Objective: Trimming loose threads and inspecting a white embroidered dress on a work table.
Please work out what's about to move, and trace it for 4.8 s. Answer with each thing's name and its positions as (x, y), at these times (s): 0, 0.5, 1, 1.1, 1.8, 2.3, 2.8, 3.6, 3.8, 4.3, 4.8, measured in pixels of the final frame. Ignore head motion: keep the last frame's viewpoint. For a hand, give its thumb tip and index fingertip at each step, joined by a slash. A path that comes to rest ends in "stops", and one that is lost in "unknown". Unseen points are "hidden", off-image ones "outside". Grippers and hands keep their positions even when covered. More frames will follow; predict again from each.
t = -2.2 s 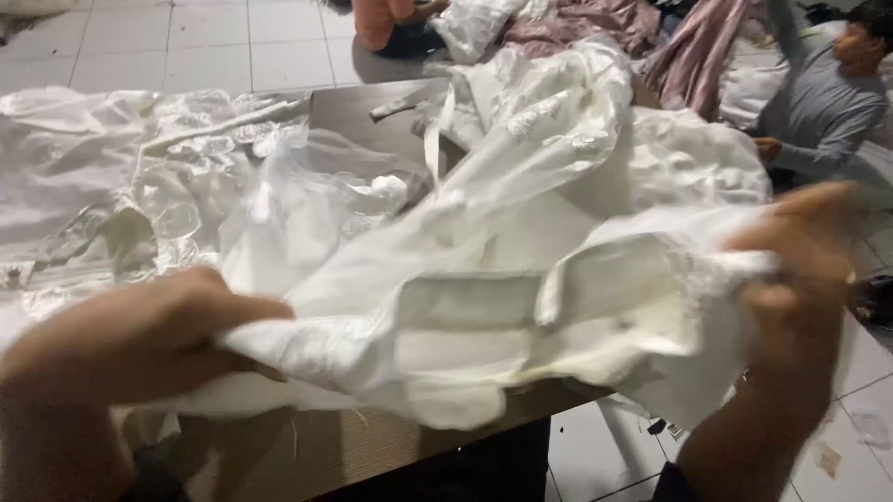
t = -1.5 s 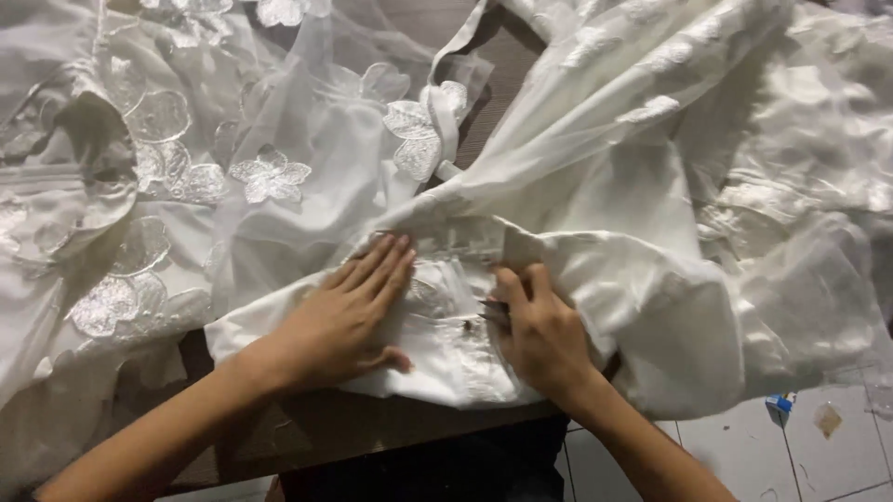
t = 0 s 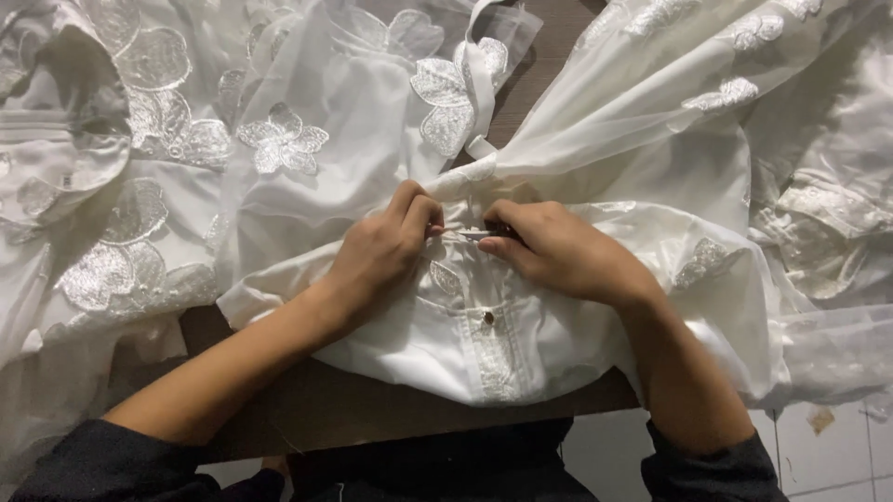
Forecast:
white embroidered dress: (537, 195) (538, 198) (541, 197) (539, 193) (545, 212) (552, 215) (555, 216) (585, 230) (580, 234) (580, 240) (578, 244)
small dark thread snips: (481, 233) (468, 234) (486, 220) (489, 217) (553, 191) (543, 203) (555, 223) (563, 402) (561, 379) (614, 344) (608, 343)
left hand: (443, 224)/(431, 225) (448, 223)/(436, 223) (422, 205)/(417, 211) (426, 214)/(413, 221) (486, 234)/(490, 222) (484, 214)/(487, 222) (486, 219)/(477, 219) (480, 311)/(455, 315) (447, 330)/(443, 297) (477, 306)/(489, 283) (532, 322)/(538, 308)
right hand: (486, 239)/(485, 229) (466, 240)/(477, 236) (479, 227)/(485, 233) (487, 222)/(498, 228) (523, 206)/(521, 196) (527, 213)/(522, 209) (550, 232)/(549, 217) (563, 324)/(558, 344) (546, 337)/(537, 330) (580, 325)/(572, 279) (571, 321)/(566, 296)

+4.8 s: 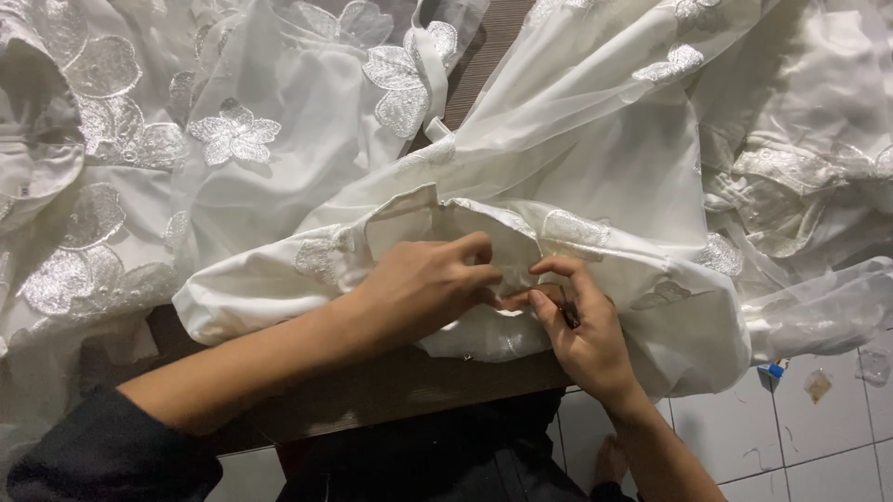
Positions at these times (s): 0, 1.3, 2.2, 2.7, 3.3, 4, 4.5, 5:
white embroidered dress: (530, 216) (534, 216) (523, 211) (508, 207) (513, 208) (508, 213) (511, 212) (503, 213)
small dark thread snips: (567, 311) (505, 276) (500, 293) (475, 269) (448, 290) (438, 288) (438, 290) (435, 283)
left hand: (491, 297)/(496, 282) (493, 269)/(480, 267) (416, 296)/(424, 278) (421, 279)/(419, 274) (402, 268)/(399, 269) (414, 316)/(409, 278) (406, 303)/(402, 258) (411, 308)/(398, 261)
right hand: (530, 293)/(524, 269) (530, 303)/(505, 279) (495, 313)/(501, 284) (465, 280)/(474, 266) (446, 301)/(456, 283) (449, 291)/(444, 285) (441, 297)/(443, 294) (440, 293)/(439, 292)

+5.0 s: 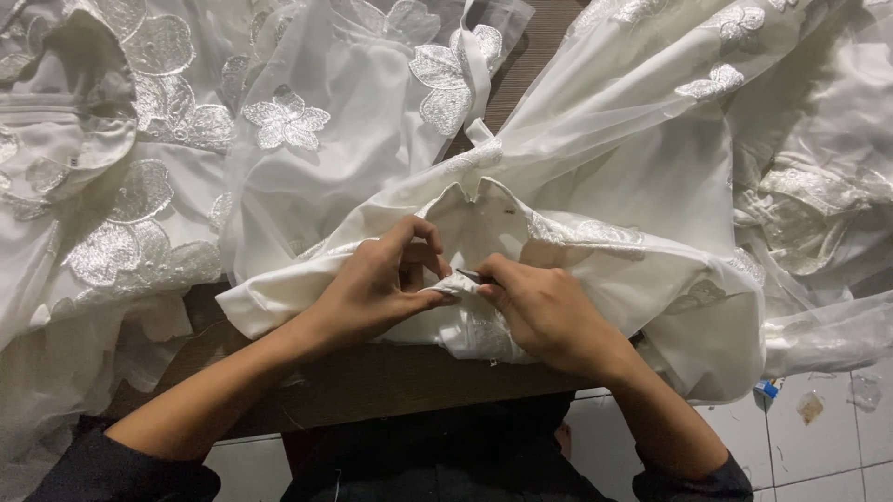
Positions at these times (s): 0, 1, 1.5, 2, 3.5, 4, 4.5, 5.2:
white embroidered dress: (551, 213) (550, 215) (544, 216) (544, 218) (580, 234) (573, 234) stops
small dark thread snips: (477, 278) (474, 282) (460, 288) (483, 277) (587, 316) (617, 248) (553, 295) (529, 282)
left hand: (452, 301)/(444, 254) (443, 304)/(448, 243) (423, 295)/(422, 247) (432, 292)/(427, 247) (446, 263)/(469, 257) (516, 274)/(540, 278) (514, 261)/(499, 281) (520, 268)/(498, 285)
right hand: (483, 287)/(479, 287) (479, 290)/(475, 290) (466, 300)/(462, 287) (480, 285)/(479, 281) (579, 292)/(557, 292) (586, 226)/(587, 200) (534, 310)/(560, 278) (521, 294)/(546, 279)

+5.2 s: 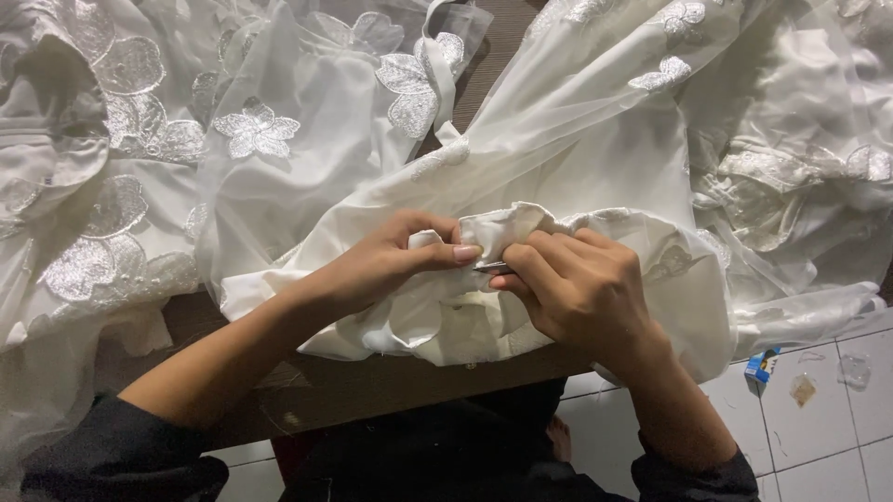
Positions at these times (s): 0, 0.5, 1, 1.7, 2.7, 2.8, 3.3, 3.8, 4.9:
small dark thread snips: (495, 268) (494, 266) (559, 264) (556, 250) (539, 331) (534, 329) (578, 312) (600, 228) (551, 270)
left hand: (483, 254)/(465, 273) (484, 251)/(468, 273) (464, 270)/(479, 267) (485, 292)/(458, 298) (437, 277)/(414, 290) (436, 285)/(412, 300) (419, 227)/(405, 230) (444, 273)/(445, 223) (419, 224)/(428, 235)
right hand: (487, 280)/(512, 264) (482, 279)/(504, 264) (487, 266)/(532, 186) (502, 225)/(509, 234) (496, 336)/(483, 306) (491, 333)/(488, 302) (528, 325)/(553, 252) (572, 205)/(586, 185) (520, 254)/(525, 233)

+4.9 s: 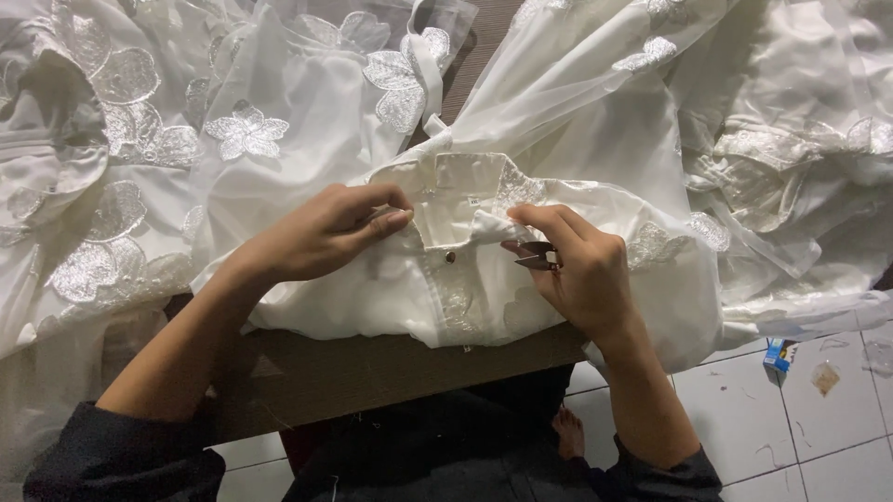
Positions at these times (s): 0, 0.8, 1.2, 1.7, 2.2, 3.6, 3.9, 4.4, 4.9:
white embroidered dress: (523, 202) (518, 200) (518, 200) (491, 189) (491, 194) (505, 187) (509, 187) (515, 194) (517, 197)
small dark thread snips: (537, 255) hidden hidden (485, 313) (517, 275) (492, 278) (492, 277) (498, 293) (501, 287)
left hand: (403, 214)/(413, 225) (409, 203)/(407, 203) (400, 236)/(439, 186) (401, 205)/(420, 180) (433, 311)/(446, 247) (436, 250)/(436, 236) (433, 242)/(435, 235) (441, 249)/(450, 242) (417, 235)/(422, 232)
right hand: (506, 241)/(509, 220) (806, 314)/(823, 318) (472, 283)/(440, 276) (453, 297)/(455, 259) (491, 249)/(487, 240) (443, 244)/(441, 247) (443, 240)/(447, 243) (445, 250)/(458, 261) (469, 278)/(510, 259)

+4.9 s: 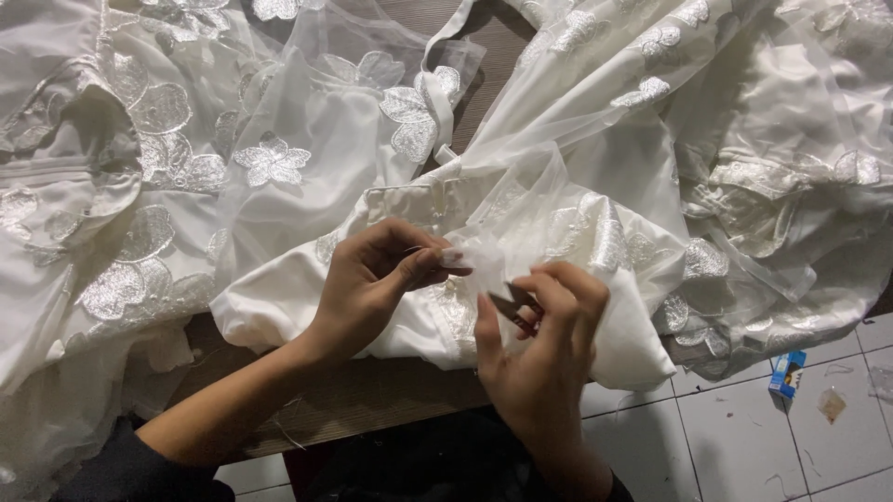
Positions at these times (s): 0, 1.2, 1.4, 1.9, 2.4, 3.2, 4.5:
white embroidered dress: (527, 223) (529, 220) (530, 219) (540, 219) (533, 214) (504, 185) (515, 195)
small dark thread snips: (513, 307) (459, 281) (461, 282) (460, 280) (578, 253) (523, 241) hidden
left hand: (435, 257)/(439, 255) (444, 275)/(443, 273) (443, 272)/(442, 273) (441, 271)/(440, 273) (419, 276)/(421, 307) (420, 292)/(426, 284) (336, 208)/(314, 199)
right hand: (483, 298)/(522, 281) (454, 293)/(470, 270) (450, 293)/(470, 265) (454, 291)/(468, 272) (539, 244)/(544, 249) (469, 249)/(477, 201) (360, 341)/(340, 320)

